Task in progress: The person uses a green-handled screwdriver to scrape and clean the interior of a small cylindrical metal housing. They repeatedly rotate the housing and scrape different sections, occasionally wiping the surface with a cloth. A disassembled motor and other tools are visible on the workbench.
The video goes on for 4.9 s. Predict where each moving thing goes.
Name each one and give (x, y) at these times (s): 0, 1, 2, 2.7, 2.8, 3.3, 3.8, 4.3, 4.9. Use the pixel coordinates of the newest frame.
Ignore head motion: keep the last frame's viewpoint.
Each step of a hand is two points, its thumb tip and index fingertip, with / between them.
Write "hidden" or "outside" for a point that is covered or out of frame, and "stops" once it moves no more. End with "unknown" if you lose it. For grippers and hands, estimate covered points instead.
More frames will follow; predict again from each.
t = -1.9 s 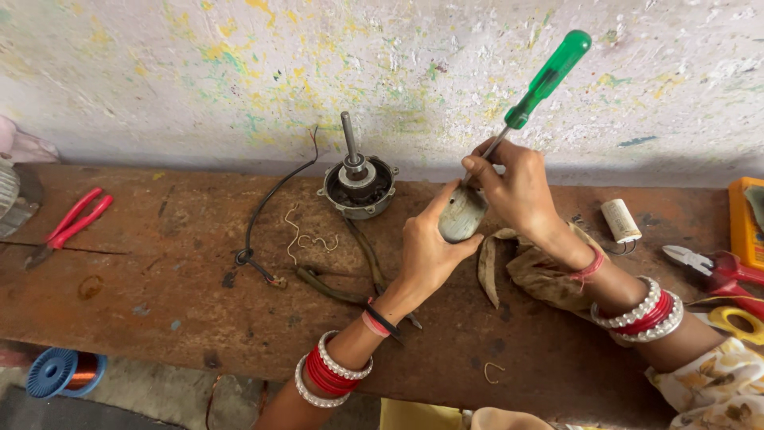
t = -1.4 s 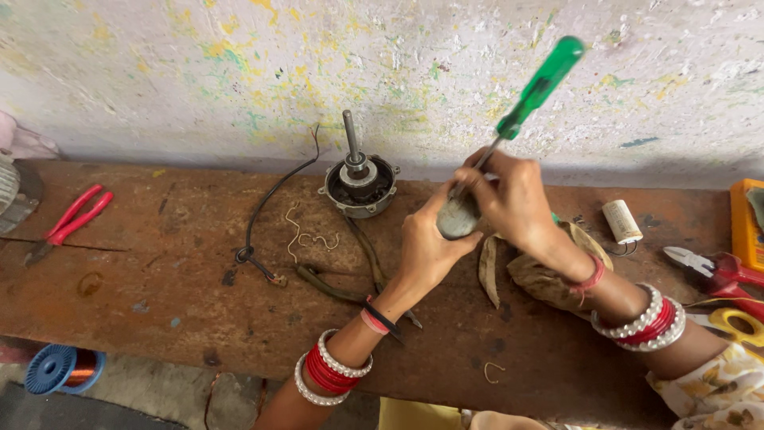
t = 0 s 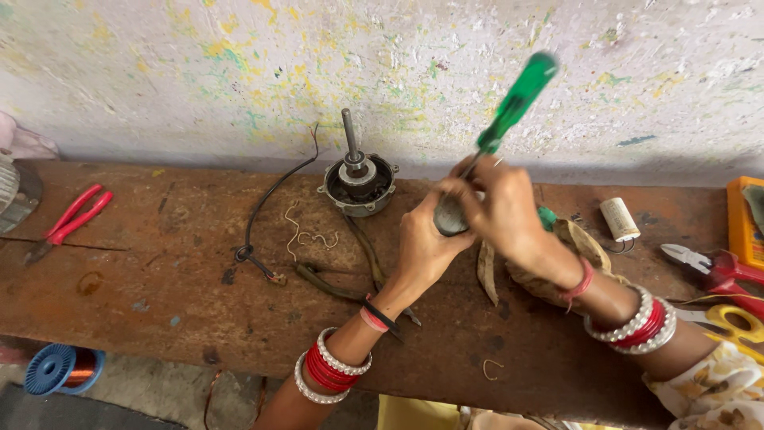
green-handled screwdriver: (499, 128) (512, 125) (513, 111) (499, 124) (512, 116) (495, 134) (497, 127) (504, 125) (510, 112)
right hand: (445, 181)/(456, 182) (456, 179)/(462, 176) (458, 166)/(463, 167) (449, 177)/(456, 179) (454, 171)/(461, 171) (446, 179)/(455, 177) (444, 186)/(457, 185) (449, 178)/(457, 178) (459, 171)/(466, 170)

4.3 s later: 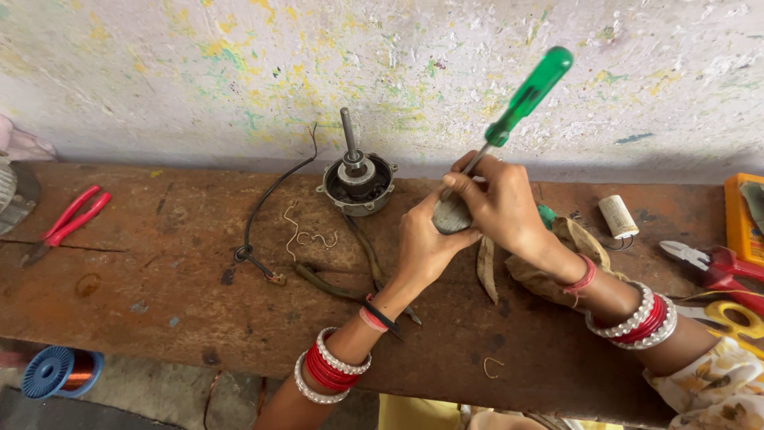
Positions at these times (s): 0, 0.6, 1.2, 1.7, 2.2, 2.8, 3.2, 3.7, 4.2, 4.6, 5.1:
green-handled screwdriver: (505, 124) (511, 111) (491, 129) (486, 132) (492, 127) (465, 154) (461, 161) (477, 148) (542, 113) (541, 118) (541, 119)
left hand: (482, 229)/(464, 193) (476, 227)/(462, 186) (477, 226)/(464, 194) (478, 227)/(465, 198) (481, 226)/(466, 201) (470, 227)/(457, 189) (462, 220)/(461, 197) (476, 227)/(466, 210) (481, 224)/(457, 179) (485, 238)/(460, 161) (468, 205)/(434, 157)
right hand: (449, 178)/(457, 178) (460, 171)/(467, 170) (451, 186)/(461, 181) (448, 191)/(460, 186) (449, 187)/(459, 183) (441, 204)/(455, 201) (436, 206)/(457, 204) (438, 199)/(450, 193) (474, 154)/(479, 151) (478, 157)/(473, 157) (476, 159)/(471, 163)

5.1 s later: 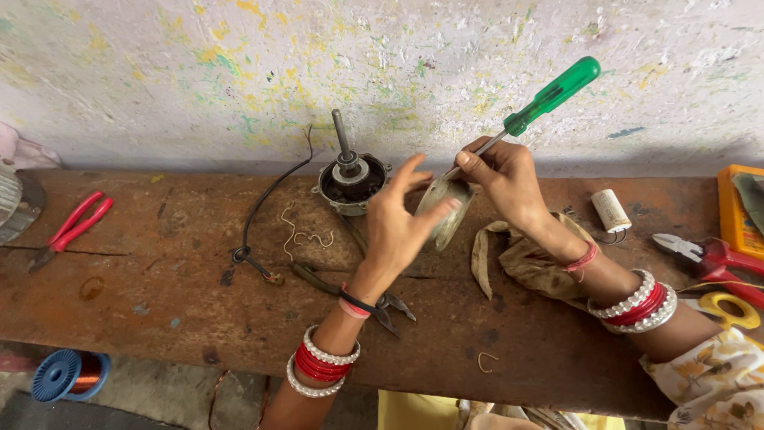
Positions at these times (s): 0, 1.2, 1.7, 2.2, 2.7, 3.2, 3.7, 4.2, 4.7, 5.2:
green-handled screwdriver: (524, 117) (502, 118) (498, 125) (498, 121) (500, 116) (507, 112) (487, 132) (466, 157) (461, 158) (514, 112)
left hand: (454, 204)/(420, 157) (458, 226)/(442, 171) (458, 227)/(443, 173) (458, 228)/(445, 175) (460, 226)/(446, 173) (460, 227)/(445, 170) (464, 225)/(447, 174) (462, 220)/(440, 170) (457, 219)/(438, 166) (442, 195)/(438, 187)
right hand: (462, 158)/(457, 162) (449, 177)/(452, 176) (451, 179)/(457, 176) (448, 176)/(455, 176) (449, 167)/(456, 167) (452, 167)/(458, 167) (438, 186)/(447, 183) (431, 202)/(444, 195) (425, 206)/(436, 196) (451, 162)/(451, 168)

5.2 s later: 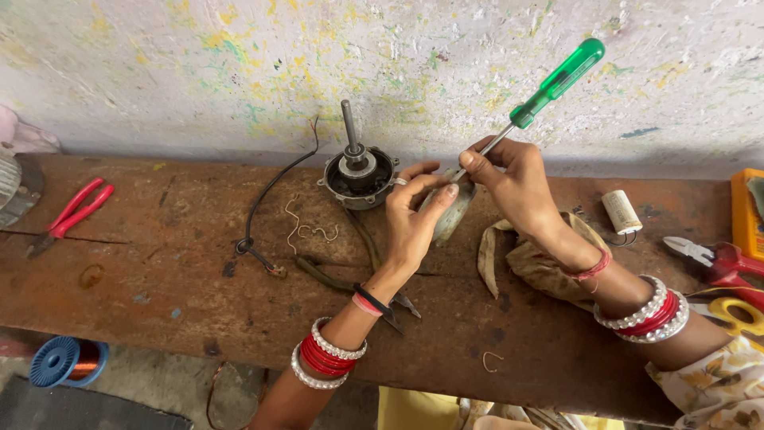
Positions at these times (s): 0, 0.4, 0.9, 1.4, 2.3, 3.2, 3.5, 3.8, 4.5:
green-handled screwdriver: (530, 107) (529, 113) (516, 112) (508, 125) (502, 129) (484, 133) (478, 139) (493, 130) (495, 124)
left hand: (453, 191)/(448, 183) (435, 181)/(440, 178) (469, 215)/(443, 163) (466, 217)/(447, 167) stops
right hand: (463, 157)/(462, 164) (462, 161)/(463, 167) (462, 171)/(465, 172) (455, 176)/(456, 173) (449, 183)/(456, 176) (443, 190)/(453, 182) (443, 195)/(450, 187) (446, 187)/(455, 181) (450, 176)/(456, 172)

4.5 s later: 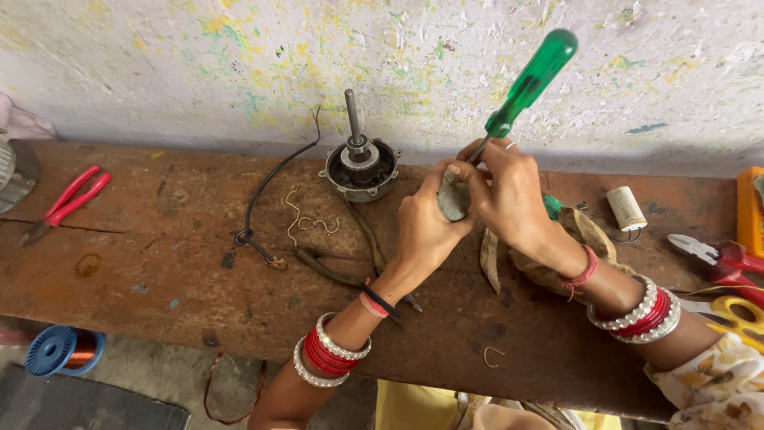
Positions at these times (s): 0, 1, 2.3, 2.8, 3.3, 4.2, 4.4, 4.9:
green-handled screwdriver: (505, 115) (502, 119) (522, 106) (513, 114) (503, 122) (510, 116) (499, 129) (502, 115)
right hand: (456, 168)/(463, 164) (452, 178)/(461, 170) (469, 165)/(472, 165) (460, 181)/(467, 176) (456, 178)/(462, 171) (455, 175)/(466, 167) (452, 184)/(460, 174) (454, 176)/(461, 171)

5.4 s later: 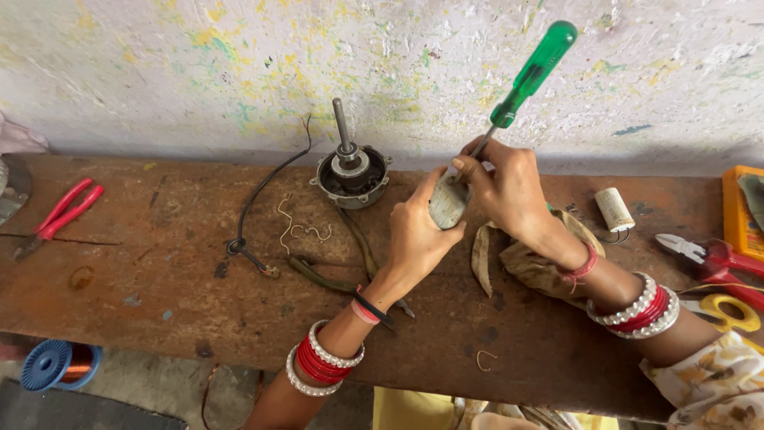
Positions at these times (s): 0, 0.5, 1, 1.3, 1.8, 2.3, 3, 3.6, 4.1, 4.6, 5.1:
green-handled screwdriver: (510, 105) (496, 125) (500, 115) (488, 125) (490, 127) (517, 100) (517, 97) (497, 112) (491, 114) (513, 102) (523, 122)
right hand: (457, 162)/(462, 162) (449, 175)/(454, 168) (450, 174)/(458, 171) (444, 184)/(450, 174) (447, 176)/(454, 169) (460, 152)/(461, 156) (458, 154)/(462, 154) (444, 170)/(449, 169) (439, 176)/(454, 175) (459, 159)/(464, 158) (459, 167)/(464, 165)

